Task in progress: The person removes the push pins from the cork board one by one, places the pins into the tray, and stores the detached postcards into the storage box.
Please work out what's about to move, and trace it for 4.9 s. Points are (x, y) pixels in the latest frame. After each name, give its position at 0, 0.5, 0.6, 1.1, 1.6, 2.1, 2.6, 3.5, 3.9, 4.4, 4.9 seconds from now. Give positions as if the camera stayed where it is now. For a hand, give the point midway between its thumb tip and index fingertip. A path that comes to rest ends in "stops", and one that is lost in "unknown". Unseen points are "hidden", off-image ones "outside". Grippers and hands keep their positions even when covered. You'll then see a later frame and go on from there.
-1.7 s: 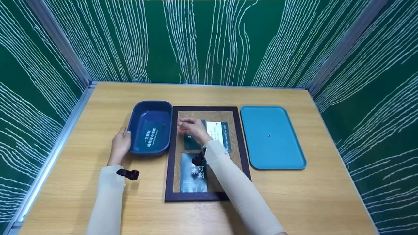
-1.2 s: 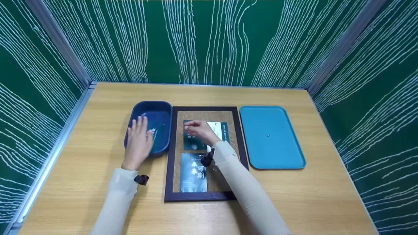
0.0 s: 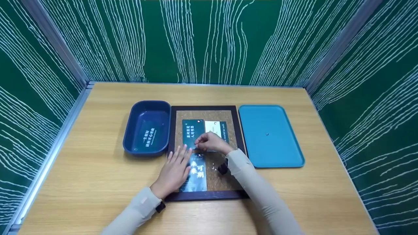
small silver push pin: (199, 155) (199, 155) (199, 155) (199, 155) (200, 155) (200, 156) (199, 156) (200, 156) (200, 155) (204, 152) (217, 139)
left hand: (200, 156) (205, 165) (205, 166) (207, 167) stops
right hand: (205, 144) (208, 151) (208, 152) (208, 153) (209, 154) (208, 154) (208, 155) (209, 156) (209, 155) (215, 150) (228, 139)

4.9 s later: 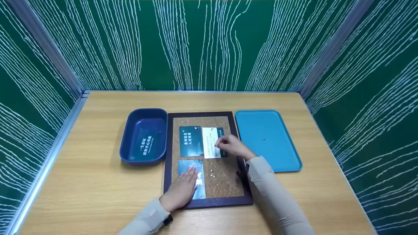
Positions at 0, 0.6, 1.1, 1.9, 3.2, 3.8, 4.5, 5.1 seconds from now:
small silver push pin: (215, 146) (233, 137) (249, 131) (263, 132) (264, 137) (264, 138) hidden hidden
right hand: (225, 145) (243, 136) (258, 130) (273, 131) (275, 134) (274, 135) (271, 131) (256, 131)

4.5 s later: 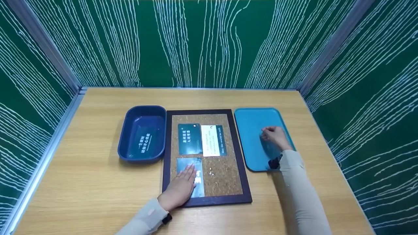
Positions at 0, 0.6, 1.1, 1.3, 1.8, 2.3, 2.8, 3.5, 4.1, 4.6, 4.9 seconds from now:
right hand: (271, 129) (255, 129) (240, 139) (232, 146) (219, 156) (215, 160) (214, 161) (214, 161) (213, 160) (208, 162) (209, 163)

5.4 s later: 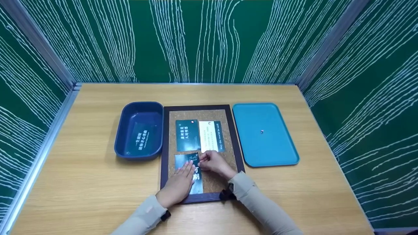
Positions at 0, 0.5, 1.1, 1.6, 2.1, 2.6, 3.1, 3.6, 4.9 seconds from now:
left hand: (203, 172) (203, 172) (197, 151) (166, 126) (137, 115) (124, 117) (120, 120) (122, 124) (126, 127)

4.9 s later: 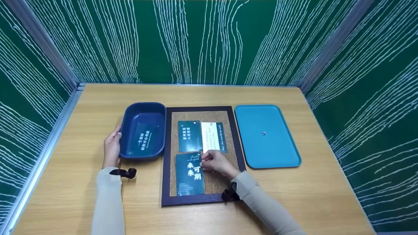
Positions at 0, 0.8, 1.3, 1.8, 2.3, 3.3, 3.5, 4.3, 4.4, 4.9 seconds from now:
teal postcard with large white characters 未来可期: (189, 174) (186, 159) (178, 145) (167, 132) (157, 127) (148, 135) (147, 135) (147, 136) (146, 139) (145, 141)
right hand: (209, 161) (207, 145) (199, 133) (189, 120) (180, 117) (166, 124) stops

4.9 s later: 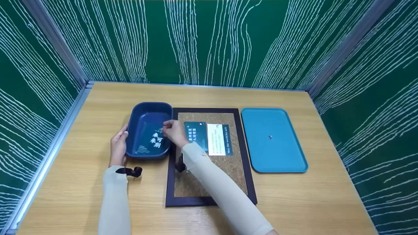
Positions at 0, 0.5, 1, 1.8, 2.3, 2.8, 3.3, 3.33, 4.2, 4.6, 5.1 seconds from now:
right hand: (172, 126) (172, 126) (174, 124) (197, 116) (216, 117) (227, 119) (229, 124) stops

